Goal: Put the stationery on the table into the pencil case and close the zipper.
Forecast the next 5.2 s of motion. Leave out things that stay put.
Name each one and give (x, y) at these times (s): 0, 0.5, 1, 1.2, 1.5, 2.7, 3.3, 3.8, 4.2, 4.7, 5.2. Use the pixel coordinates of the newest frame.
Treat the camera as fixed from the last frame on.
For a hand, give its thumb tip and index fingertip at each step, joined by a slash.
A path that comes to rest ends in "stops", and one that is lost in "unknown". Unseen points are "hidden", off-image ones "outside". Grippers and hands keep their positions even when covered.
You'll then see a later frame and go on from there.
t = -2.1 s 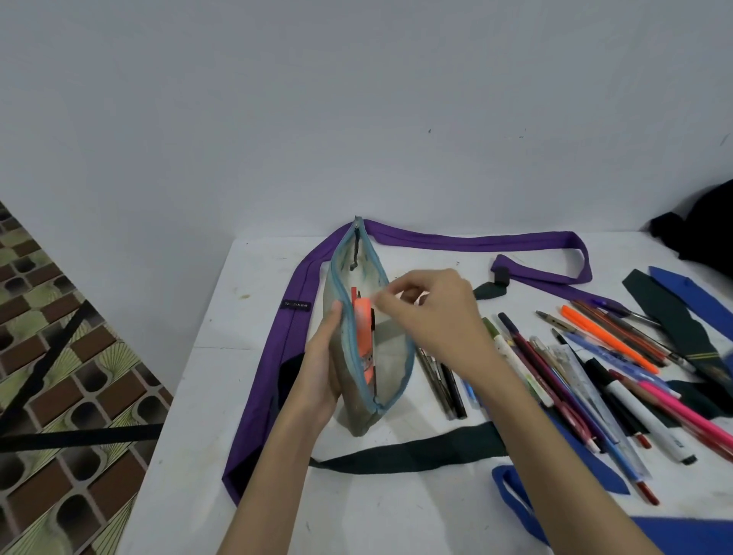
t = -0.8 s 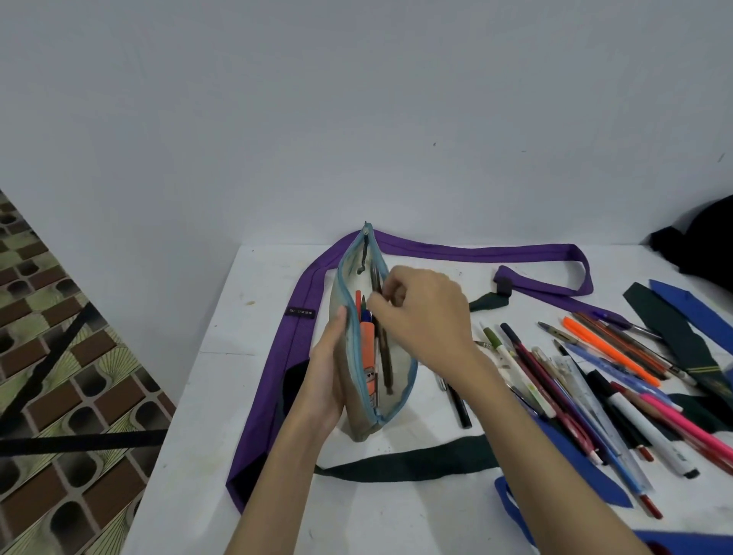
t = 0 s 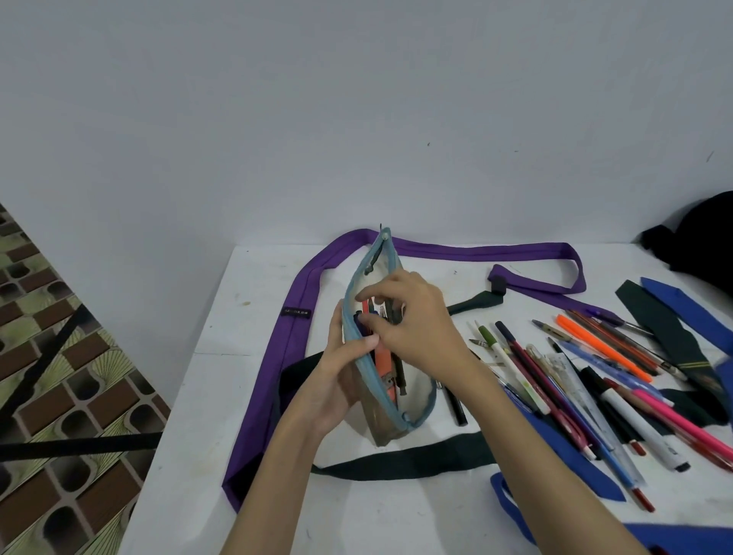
translucent pencil case with blue zipper: (387, 346) (372, 336) (368, 335) (368, 334) (370, 336) (372, 338) (379, 337) (375, 339) (381, 340) (384, 342) (386, 342)
dark olive-brown pen: (396, 357) (378, 332) (372, 329) (372, 328) (373, 331) (375, 335) (378, 338) (380, 341) (389, 344) hidden hidden
thin clear pen: (434, 370) (434, 370) (439, 315) (441, 298) (443, 276) (379, 337) (395, 348) (379, 331) (392, 334) (391, 336) (394, 341)
black marker with mint cap: (454, 403) (454, 403) (454, 403) (454, 403) (454, 403) (455, 387) (389, 294) (348, 331) (358, 332) stops
light blue pen: (463, 383) (463, 383) (463, 383) (463, 383) (463, 383) (463, 383) (463, 383) (463, 383) (462, 371) (426, 302) (377, 338)
left hand: (383, 342)/(374, 305) (364, 337)/(373, 317) (351, 331)/(363, 312) (351, 330)/(362, 310) (353, 328)/(366, 311) (352, 324)/(368, 310) (357, 319)/(380, 306) (358, 321)/(371, 309) (361, 325)/(377, 314) (366, 324)/(381, 311) (367, 324)/(382, 313)
right hand: (360, 312)/(352, 296) (420, 257)/(422, 277) (422, 325)/(432, 320) (428, 320)/(436, 335) (446, 272)/(443, 278) (427, 348)/(446, 346) (386, 260)/(401, 269) (466, 308)/(473, 314) (445, 347)/(460, 353) (406, 274)/(413, 287) (445, 271)/(432, 277)

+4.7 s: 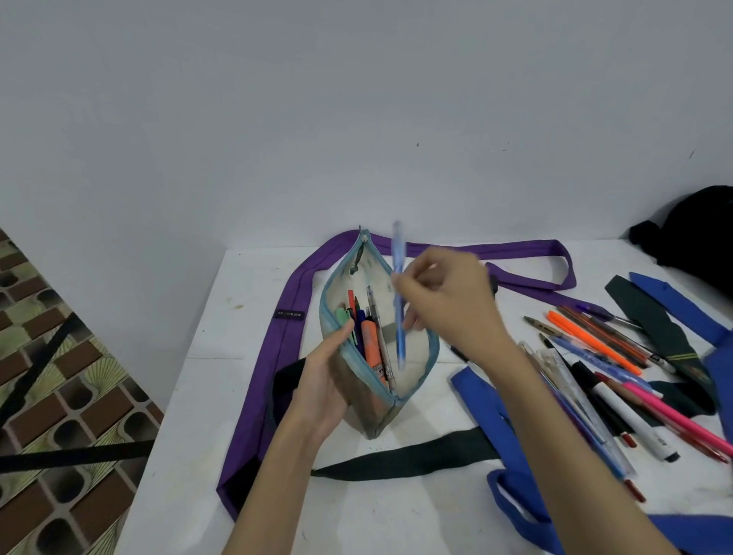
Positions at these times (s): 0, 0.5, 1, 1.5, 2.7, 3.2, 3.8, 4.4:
translucent pencil case with blue zipper: (377, 341) (379, 341) (380, 342) (382, 342) (420, 316) (420, 320) (423, 324) (429, 325)
black marker with mint cap: (349, 327) (351, 329) (352, 330) (351, 320) (393, 290) (393, 295) (401, 297) hidden
light blue pen: (399, 295) (362, 335) (367, 335) (368, 336) (431, 261) (426, 265) (446, 277) (450, 270)
clear pen with black grip: (462, 356) (462, 356) (484, 368) (400, 325) (429, 293) (426, 301) (434, 306) (437, 304)
white pen with green cap: hidden hidden hidden hidden (529, 212) (429, 312) (434, 318) (438, 318)
pink pen and black pencil: (544, 397) (544, 397) (544, 397) (544, 397) (544, 397) (544, 397) (547, 416) (486, 247)
left hand: (358, 324)/(373, 310) (359, 324)/(375, 313) (359, 324)/(374, 313) (366, 327)/(381, 314) (407, 308)/(413, 293) (412, 307)/(416, 297) (408, 307)/(415, 297) (422, 315)/(427, 304)
right hand: (397, 273)/(404, 285) (436, 269)/(423, 275) (458, 341)/(463, 340) (387, 276)/(397, 279) (545, 194)/(546, 193) (489, 249)/(490, 257) (510, 359)/(517, 359) (478, 212)/(480, 216)

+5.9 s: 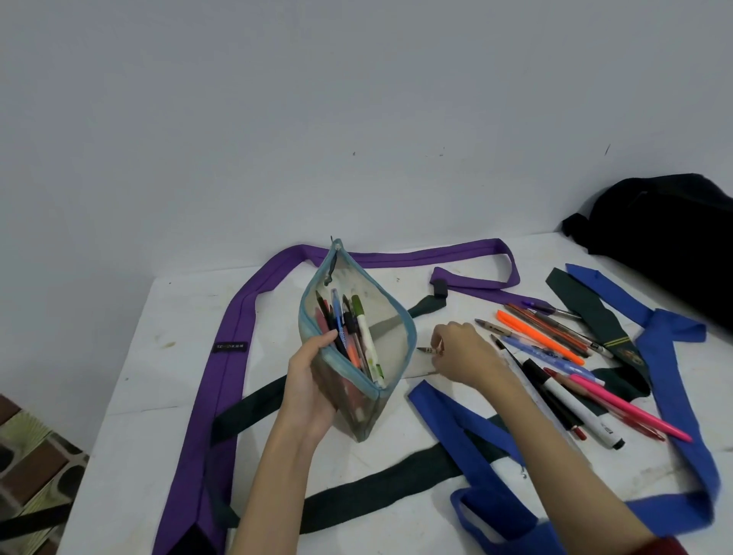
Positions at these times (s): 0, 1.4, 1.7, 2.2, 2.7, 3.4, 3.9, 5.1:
translucent pencil case with blue zipper: (356, 344) (370, 347) (369, 347) (372, 346) (379, 348) (389, 351) (435, 363) (474, 357)
light blue pen: (340, 320) (352, 316) (352, 314) (354, 313) (367, 307) (373, 319) (416, 327) hidden
white pen with green cap: (368, 340) (380, 343) (379, 342) (380, 340) (388, 344) (400, 350) (446, 364) (487, 351)
pink pen and black pencil: (331, 325) (341, 323) (339, 320) (340, 321) (353, 320) (360, 329) (405, 336) (453, 335)
white patterned pencil: (432, 350) (354, 337) (354, 337) (356, 337) (370, 335) (374, 347) (423, 356) (471, 347)
magenta pen with dark cap: (479, 372) (479, 372) (454, 353) (473, 232) (384, 320) (392, 341) (445, 356) (500, 348)
blue pencil with red end: hidden hidden hidden (499, 385) (499, 385) (493, 384) (612, 272) (495, 352)
clear pen with beige grip: hidden hidden hidden hidden (525, 394) (525, 394) (525, 394) (544, 330)
left hand: (339, 332)/(351, 318) (356, 336)/(364, 317) (352, 336)/(365, 319) (355, 340)/(364, 317) (373, 345)/(375, 320) (374, 344)/(381, 323) (424, 363)/(419, 331) (462, 348)/(465, 334)
right hand: (437, 356)/(434, 347) (437, 280)/(436, 284) (447, 342)/(462, 349) (488, 208)/(493, 214) (381, 300)/(391, 316) (488, 378)/(502, 380) (659, 209)/(675, 215) (543, 321)/(547, 329)

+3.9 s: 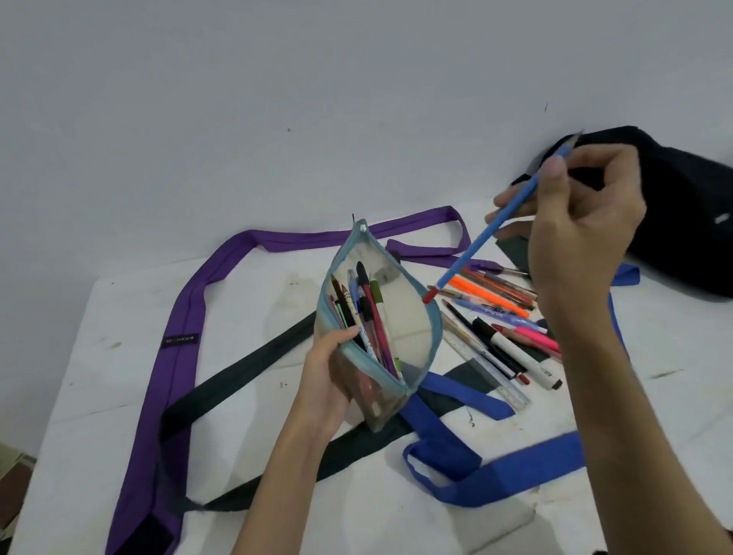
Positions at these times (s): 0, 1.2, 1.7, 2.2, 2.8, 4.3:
translucent pencil case with blue zipper: (377, 330) (415, 320) (409, 322) (403, 315) (406, 316) (411, 321)
white pen with green cap: (387, 330) (428, 313) hidden hidden hidden hidden
pink pen and black pencil: (342, 307) (384, 301) (385, 308) (376, 306) (377, 304) hidden
white patterned pencil: (360, 324) (398, 311) (397, 319) (388, 313) hidden hidden
magenta pen with dark cap: (377, 320) (423, 307) (421, 310) stops
blue pencil with red end: (502, 217) (424, 311) (424, 315) (417, 311) (412, 310) hidden
clear pen with beige grip: (476, 348) (488, 288) (431, 317) (410, 307) stops
clear plastic ruler: (488, 372) (488, 372) (488, 372) (488, 372) (485, 250) (408, 312)
left hand: (362, 331)/(362, 301) (402, 312)/(407, 299) (399, 318)/(402, 301) (391, 315)/(395, 299) (394, 316)/(398, 302) (402, 316)/(402, 303)
right hand: (550, 154)/(559, 158) (484, 280)/(489, 286) (418, 286)/(414, 247) (450, 338)/(477, 338) (491, 221)/(487, 229) (451, 305)/(458, 305)

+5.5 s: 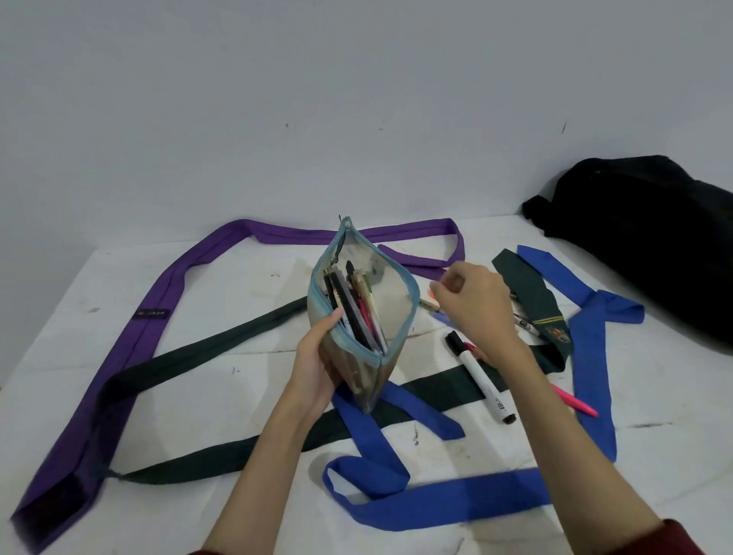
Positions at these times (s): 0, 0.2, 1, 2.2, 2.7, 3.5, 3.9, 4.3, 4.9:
translucent pencil case with blue zipper: (362, 319) (367, 322) (374, 326) stops
black pencil with red end: (348, 309) (354, 312) (365, 316) (369, 317) (374, 318) (377, 322) hidden hidden hidden
white marker with black cap: (481, 378) (483, 384) (388, 317) (403, 323) (400, 321) (409, 330) (412, 332) (405, 333) (402, 331)
translucent red pen: (552, 400) (552, 400) (552, 400) (479, 315) (422, 266) (359, 305) (361, 308) (357, 305) (352, 300)
pink highlighter: (567, 398) (567, 398) (567, 398) (567, 398) (567, 398) (567, 398) (518, 373) (502, 295) (419, 318)
left hand: (349, 312)/(359, 303) (355, 314)/(364, 303) (365, 322)/(372, 308) (366, 322)/(371, 308) (366, 322)/(378, 311) (363, 316)/(374, 304) (360, 318)/(373, 304) (369, 316)/(374, 304) (368, 316)/(372, 303)
right hand: (435, 276)/(442, 284) (449, 342)/(458, 341) (362, 274)/(382, 264) (454, 309)/(462, 304) (410, 235)/(426, 189) (441, 269)/(421, 262) (467, 355)/(471, 340) (483, 254)/(492, 242) (405, 264)/(389, 244)

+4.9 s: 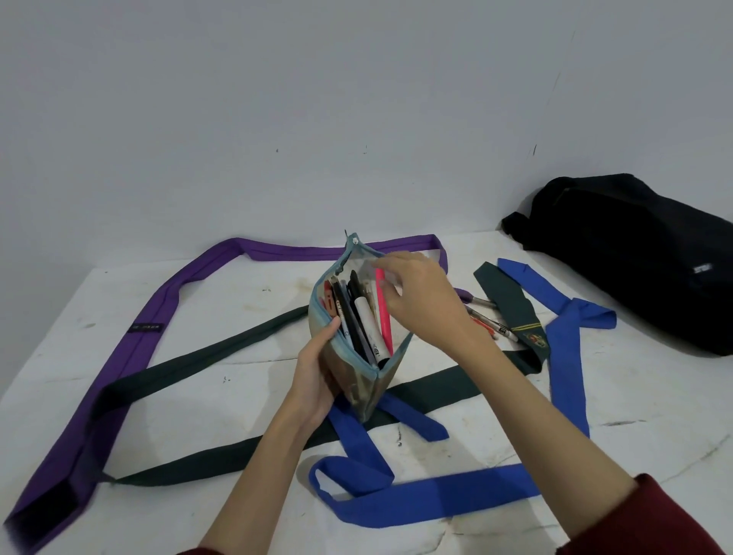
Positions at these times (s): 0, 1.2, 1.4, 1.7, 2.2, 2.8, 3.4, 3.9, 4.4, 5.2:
translucent pencil case with blue zipper: (362, 331) (355, 333) (357, 332) (357, 332) (356, 333) (352, 334) (354, 331) (363, 314) (393, 305) (387, 309)
white marker with black cap: (368, 319) (360, 320) (361, 319) (362, 318) (361, 320) (359, 319) (359, 318) (369, 302) (399, 296) (392, 299)
translucent red pen: (330, 300) (319, 300) (320, 299) (316, 300) (316, 300) (314, 301) (311, 299) (334, 276) (370, 260) (364, 266)
pink highlighter: (384, 310) (370, 311) (370, 311) (369, 311) (368, 311) (368, 313) (365, 310) (383, 292) (410, 270) hidden
lavender-blue pen: hidden (380, 268) (343, 311) (339, 319) (339, 319) (337, 318) (330, 315) (340, 298) (372, 288) (366, 294)
grey pen with gold grip: (429, 322) (429, 322) (429, 322) (429, 322) (416, 320) (345, 270) (335, 318) (364, 294) (396, 273) (390, 279)
slim orange highlighter: (431, 312) (431, 312) (431, 312) (431, 312) (431, 312) (431, 312) (436, 316) (445, 256) (424, 243) (411, 276)
left hand: (351, 321)/(356, 310) (338, 322)/(351, 310) (338, 320)/(352, 308) (339, 320)/(352, 309) (338, 321)/(350, 310) (338, 321)/(352, 309) (335, 320)/(349, 311) (346, 304)/(359, 295) (381, 296)/(392, 291) (372, 299)/(382, 291)
right hand: (384, 273)/(370, 255) (385, 244)/(399, 209) (340, 310)/(337, 288) (412, 269)/(401, 257) (422, 331)/(420, 314) (369, 265)/(366, 213) (437, 310)/(434, 296) (438, 265)/(444, 252) (408, 251)/(414, 231) (419, 261)/(419, 265)

